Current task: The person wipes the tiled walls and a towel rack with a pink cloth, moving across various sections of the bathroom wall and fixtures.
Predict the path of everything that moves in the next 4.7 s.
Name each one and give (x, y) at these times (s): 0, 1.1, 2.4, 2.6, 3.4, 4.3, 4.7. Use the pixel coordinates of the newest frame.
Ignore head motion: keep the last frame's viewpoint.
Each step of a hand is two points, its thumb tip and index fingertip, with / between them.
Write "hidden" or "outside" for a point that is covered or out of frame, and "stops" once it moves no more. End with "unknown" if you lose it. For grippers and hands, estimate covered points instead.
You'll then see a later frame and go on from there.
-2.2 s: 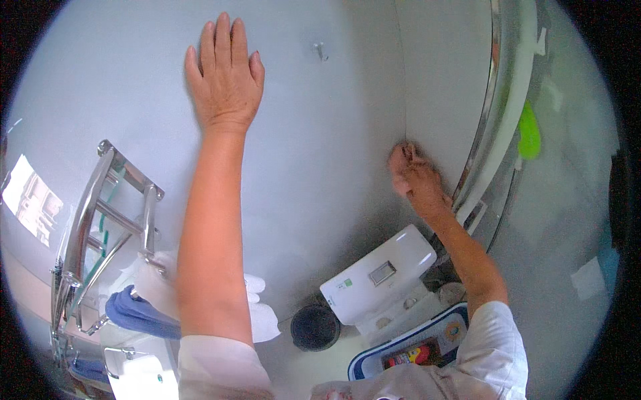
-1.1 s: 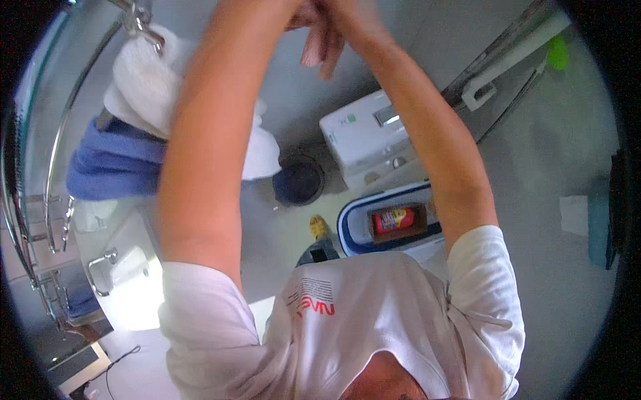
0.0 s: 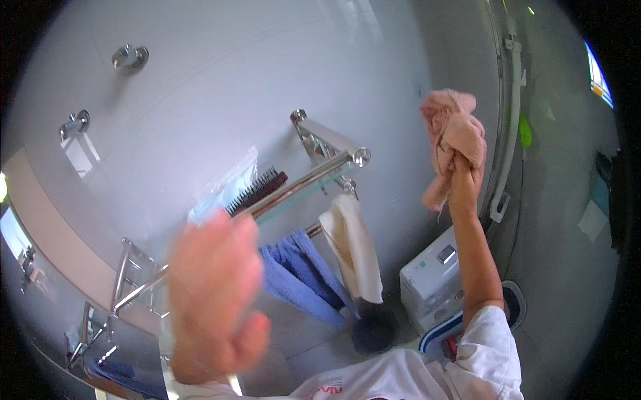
pink cloth: (453, 135) outside (332, 26) (381, 65) outside (177, 63) (218, 53)
left hand: (253, 289)/(256, 241) (238, 59)/(248, 25) (291, 39)/(303, 16) (309, 58)/(324, 32) (262, 45)/(266, 13) (188, 77)/(180, 50) (234, 81)/(226, 46)
right hand: (459, 150)/(467, 130) outside (304, 47)/(316, 15) (355, 72)/(358, 61) outside (190, 118)/(170, 102) (238, 96)/(214, 74)

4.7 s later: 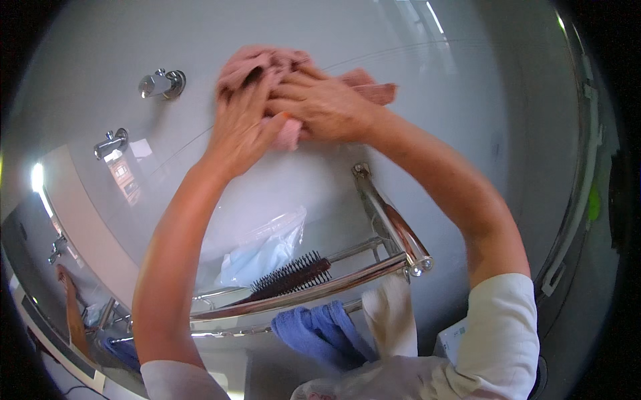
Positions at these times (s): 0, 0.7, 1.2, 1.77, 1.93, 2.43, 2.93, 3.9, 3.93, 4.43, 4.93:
pink cloth: (268, 78) (359, 73) (266, 96) (169, 189) (160, 216) (201, 214) (265, 147) (326, 149) (328, 149) (358, 150) (367, 109)
blue towel: (320, 335) (320, 335) (320, 335) (320, 335) (320, 335) (320, 335) (320, 335) (320, 335) (320, 335) (301, 324) (221, 338)
white towel: (391, 318) (391, 318) (391, 318) (391, 318) (391, 318) (391, 318) (391, 318) (391, 318) (391, 318) (387, 325) (285, 346)
left hand: (287, 116)/(278, 71) (361, 105)/(369, 87) (258, 118)/(266, 103) (162, 196)/(165, 183) (157, 219)/(156, 208) (197, 228)/(197, 222) (256, 156)/(261, 138) (403, 378)/(419, 352) (413, 378)/(427, 354) (372, 312)/(380, 291) (257, 338)/(255, 319)
right hand: (293, 131)/(264, 104) (401, 123)/(388, 101) (298, 116)/(277, 106) (188, 197)/(171, 194) (174, 224)/(162, 224) (204, 206)/(199, 209) (287, 135)/(272, 136) (394, 135)/(389, 107) (396, 134)/(392, 107) (365, 138)/(350, 115) (363, 130)/(372, 101)

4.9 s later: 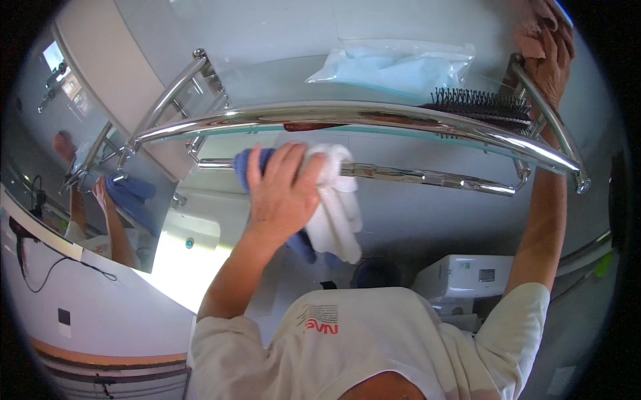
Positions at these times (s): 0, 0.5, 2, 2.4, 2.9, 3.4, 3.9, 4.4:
pink cloth: (536, 25) (560, 121) (394, 115) (308, 144) (362, 149) (460, 166) (533, 181) (540, 200)
blue towel: (255, 175) (223, 171) stops
white towel: (334, 205) (270, 192) stops
left hand: (304, 184)/(316, 156) (315, 234)/(324, 207) (391, 158)/(389, 127) (317, 153)/(304, 139) (365, 172)/(359, 155) (448, 180)/(460, 167) (516, 202)/(538, 193) (525, 205)/(531, 204)
right hand: (523, 34)/(543, 25) (548, 114)/(554, 109) (367, 148)/(382, 125) (314, 167)/(307, 151) (381, 179)/(370, 166) (453, 192)/(458, 175) (512, 200)/(527, 192) (521, 200)/(533, 204)

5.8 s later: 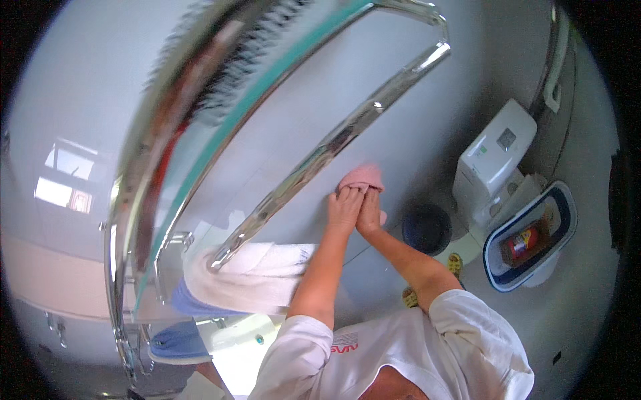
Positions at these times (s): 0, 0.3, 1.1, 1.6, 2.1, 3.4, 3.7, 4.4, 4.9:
pink cloth: (361, 180) (319, 175) (378, 224) (422, 269) (368, 246) (196, 254) (217, 260) (320, 217) (324, 278)
blue towel: (190, 302) (190, 302) (200, 277) (325, 144) (422, 76) (404, 155) stops
white towel: (250, 275) (250, 275) (258, 272) (393, 169) (466, 75) (459, 129) stops
left hand: (358, 201)/(362, 187) (328, 193)/(314, 177) (226, 271)/(212, 257) (362, 162)/(354, 149) (460, 119)/(421, 103) (221, 259)/(197, 263) (237, 264)/(216, 268) (328, 225)/(306, 224) (332, 296)/(326, 276)
right hand: (353, 198)/(364, 186) (326, 192)/(326, 175) (373, 219)/(370, 203) (417, 271)/(405, 256) (379, 260)/(363, 241) (230, 256)/(207, 255) (244, 262)/(226, 266) (329, 224)/(314, 228) (335, 277)/(321, 258)

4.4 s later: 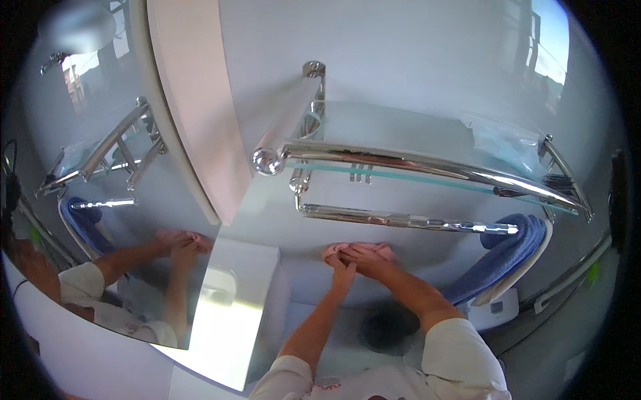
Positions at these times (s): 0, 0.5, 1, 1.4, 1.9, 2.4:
pink cloth: (353, 252) (391, 296) hidden (553, 57) outside outside
left hand: (352, 263)/(336, 247) (396, 312)/(409, 294) unknown
right hand: (355, 263)/(342, 255) (389, 301)/(388, 281) unknown

